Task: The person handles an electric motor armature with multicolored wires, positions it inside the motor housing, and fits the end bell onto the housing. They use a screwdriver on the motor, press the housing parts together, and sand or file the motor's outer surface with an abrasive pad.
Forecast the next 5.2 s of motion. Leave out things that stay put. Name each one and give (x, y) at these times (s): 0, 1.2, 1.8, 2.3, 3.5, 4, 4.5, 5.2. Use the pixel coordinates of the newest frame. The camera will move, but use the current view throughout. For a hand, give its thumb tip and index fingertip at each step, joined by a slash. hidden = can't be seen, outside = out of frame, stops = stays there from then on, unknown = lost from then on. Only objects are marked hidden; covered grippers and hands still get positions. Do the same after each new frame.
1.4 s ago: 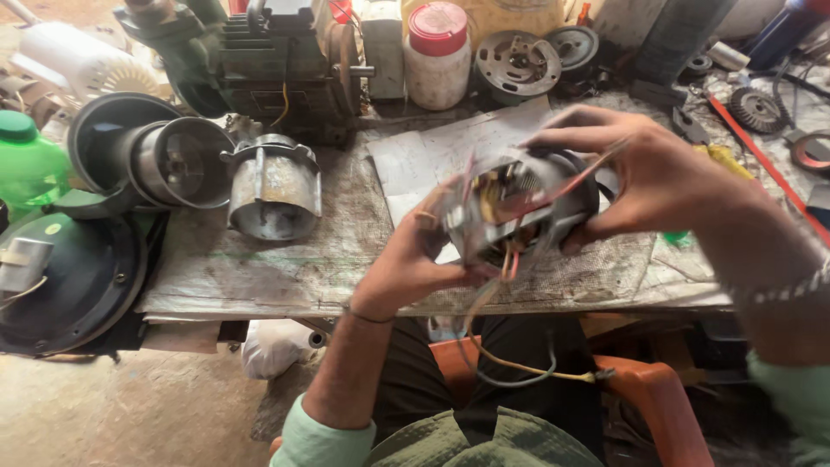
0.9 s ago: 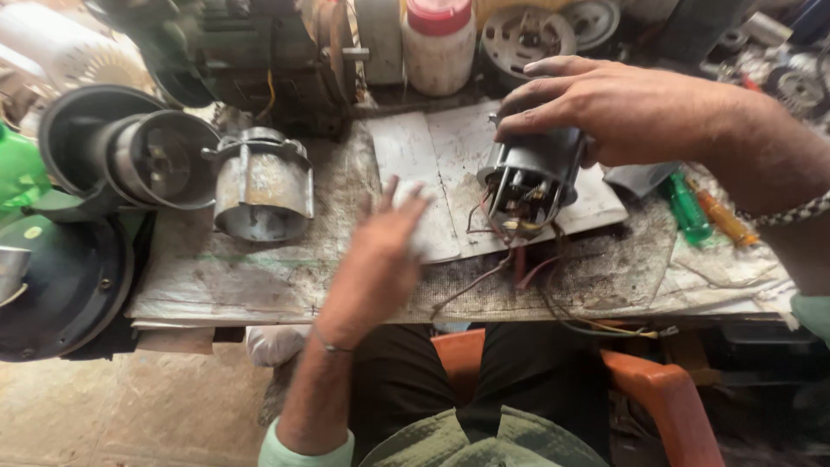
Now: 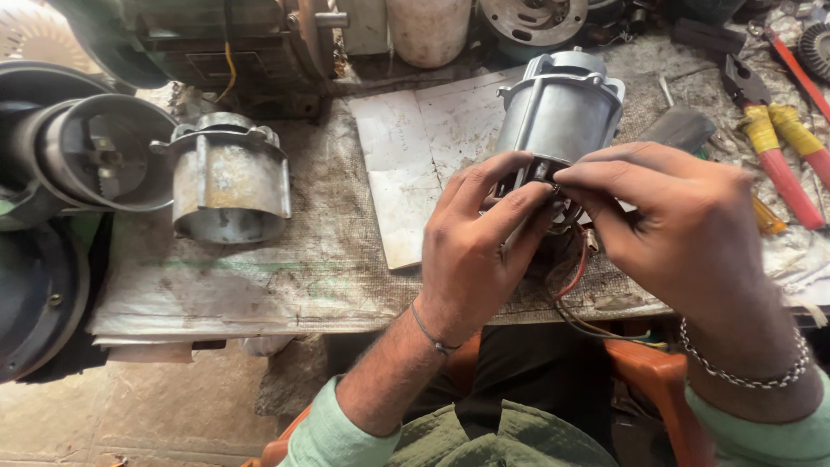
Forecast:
left hand: (545, 211)/(546, 179) (553, 214)/(553, 187) (557, 218)/(558, 190) (562, 219)/(559, 192) (562, 220)/(562, 192) (565, 219)/(565, 184) (567, 219)/(568, 192) (557, 221)/(566, 191)
right hand: (579, 188)/(565, 167) (570, 195)/(593, 169) (580, 208)/(583, 183) (577, 200)/(590, 182) (582, 201)/(593, 180) (591, 202)/(595, 183) (591, 204)/(593, 186) (584, 207)/(595, 182)

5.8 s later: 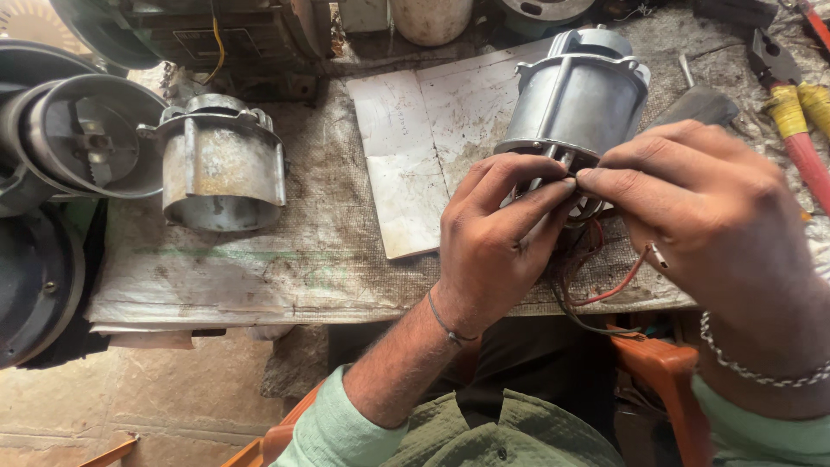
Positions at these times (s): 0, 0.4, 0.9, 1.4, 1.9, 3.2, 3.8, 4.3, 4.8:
left hand: (561, 207)/(570, 182) (566, 210)/(570, 182) (561, 206)/(568, 183) (557, 195)/(547, 172) (556, 193)/(531, 134) (557, 192)/(546, 132) (560, 184)/(543, 137) (571, 173)/(535, 133) (557, 174)/(529, 133)
right hand: (620, 203)/(591, 167) (624, 192)/(587, 165) (637, 185)/(574, 164) (631, 179)/(573, 169) (621, 180)/(570, 170) (593, 194)/(564, 172) (581, 188)/(572, 153) (581, 196)/(588, 165) (574, 191)/(573, 165)

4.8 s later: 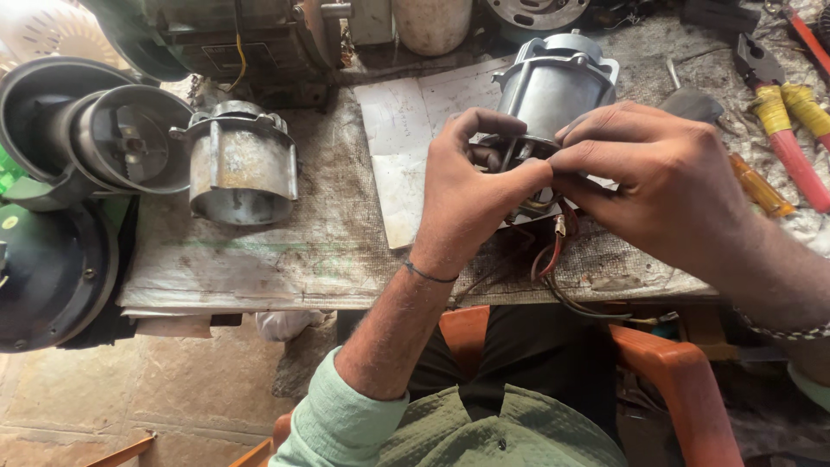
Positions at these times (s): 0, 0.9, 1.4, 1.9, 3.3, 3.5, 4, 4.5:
left hand: (545, 168)/(521, 132) (544, 169)/(521, 132) (533, 185)/(524, 132) (537, 194)/(540, 165) (527, 183)/(532, 161) (531, 183)/(543, 149) (535, 188)/(532, 167) (537, 175)/(536, 154)

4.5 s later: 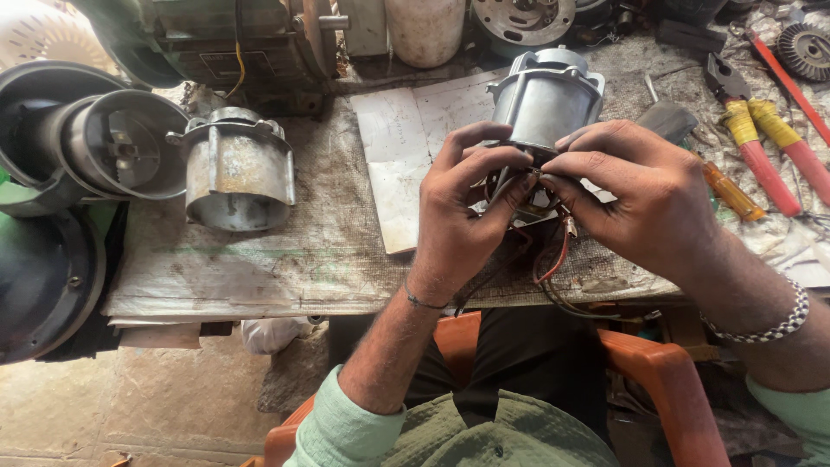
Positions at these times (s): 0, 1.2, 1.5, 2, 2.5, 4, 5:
amber-handled screwdriver: (725, 188) (725, 188) (725, 188) (725, 188) (725, 188) (652, 141) (655, 160)
left hand: (530, 181)/(529, 161) (529, 191)/(535, 170) (527, 192)/(529, 175) (523, 191)/(521, 170) (547, 194)/(512, 131) (539, 204)/(527, 184) (534, 206)/(525, 184)
right hand: (553, 185)/(549, 160) (553, 194)/(553, 168) (550, 195)/(551, 171) (548, 205)/(560, 159) (717, 182)/(734, 166) (618, 142)/(624, 144) (611, 165)/(632, 149)

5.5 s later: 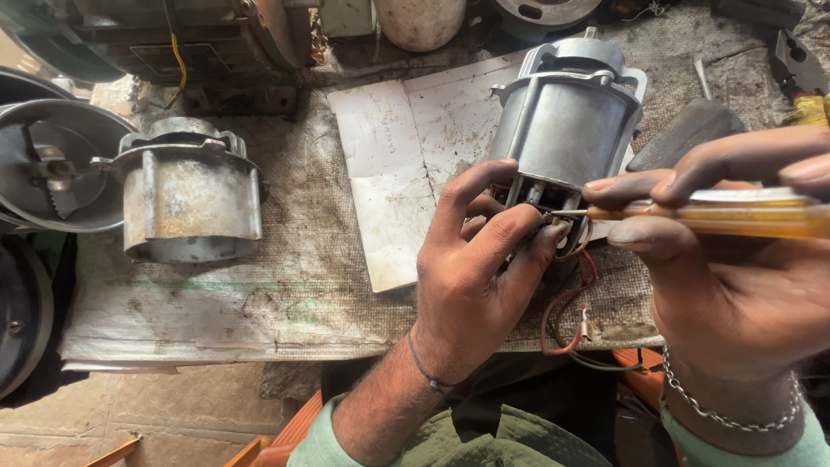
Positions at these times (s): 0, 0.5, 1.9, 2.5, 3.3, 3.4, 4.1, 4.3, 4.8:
silver electric motor with multicolored wires: (563, 145) (561, 145) (559, 146) (563, 147) (565, 147) (566, 146) (562, 145) (553, 144) (526, 138)
amber-handled screwdriver: (720, 217) (691, 229) (680, 234) (685, 205) (717, 183) (718, 181) (699, 187) (681, 188) (675, 193)
left hand: (549, 233)/(543, 213) (548, 226)/(540, 206) (537, 234)/(529, 211) (542, 232)/(539, 206) (516, 229)/(545, 211) (527, 227)/(550, 203) (536, 232)/(524, 196) (527, 223)/(508, 175) (494, 211)/(475, 171)
right hand: (637, 206)/(658, 202) (612, 224)/(618, 210) (621, 225)/(663, 189) (611, 213)/(721, 156) (620, 191)/(734, 113) (643, 187)/(746, 109) (657, 211)/(656, 160) (637, 212)/(636, 166) (628, 223)/(643, 158)

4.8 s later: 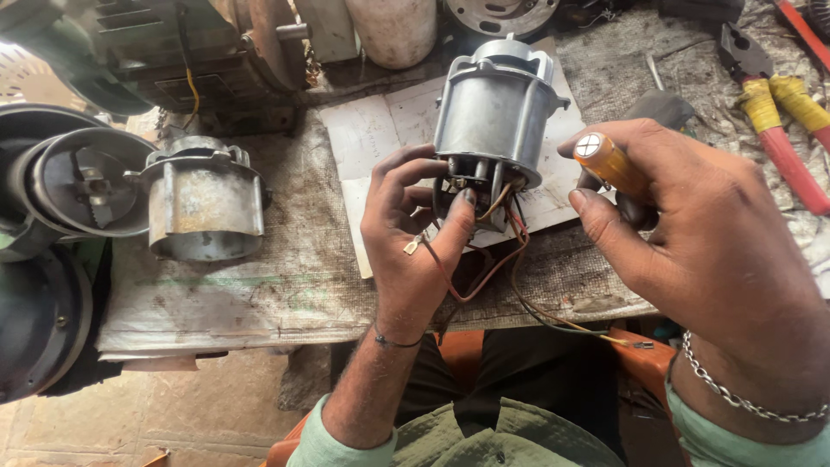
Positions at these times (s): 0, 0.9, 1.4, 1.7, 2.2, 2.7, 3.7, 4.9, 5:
silver electric motor with multicolored wires: (490, 134) (486, 133) (518, 137) (525, 136) (524, 139) (524, 139) (523, 140) (530, 142) (537, 143)
amber-handled screwdriver: (612, 167) (509, 216) (666, 125) (656, 137) (638, 162) (641, 169) (637, 149) (754, 116) (748, 118)
left hand: (467, 201)/(448, 166) (455, 197)/(435, 167) (499, 207)/(492, 175) (516, 218)/(512, 186) (521, 213)/(513, 190) (517, 216)/(510, 192) (514, 216)/(510, 181) (535, 207)/(463, 140) (538, 208)/(473, 134)
right hand: (581, 200)/(587, 141) (518, 223)/(490, 174) (607, 162)/(647, 88) (604, 166)/(673, 103) (573, 179)/(596, 154) (566, 181)/(587, 153) (568, 167)/(614, 135) (751, 130)/(733, 103) (745, 132)/(719, 104)

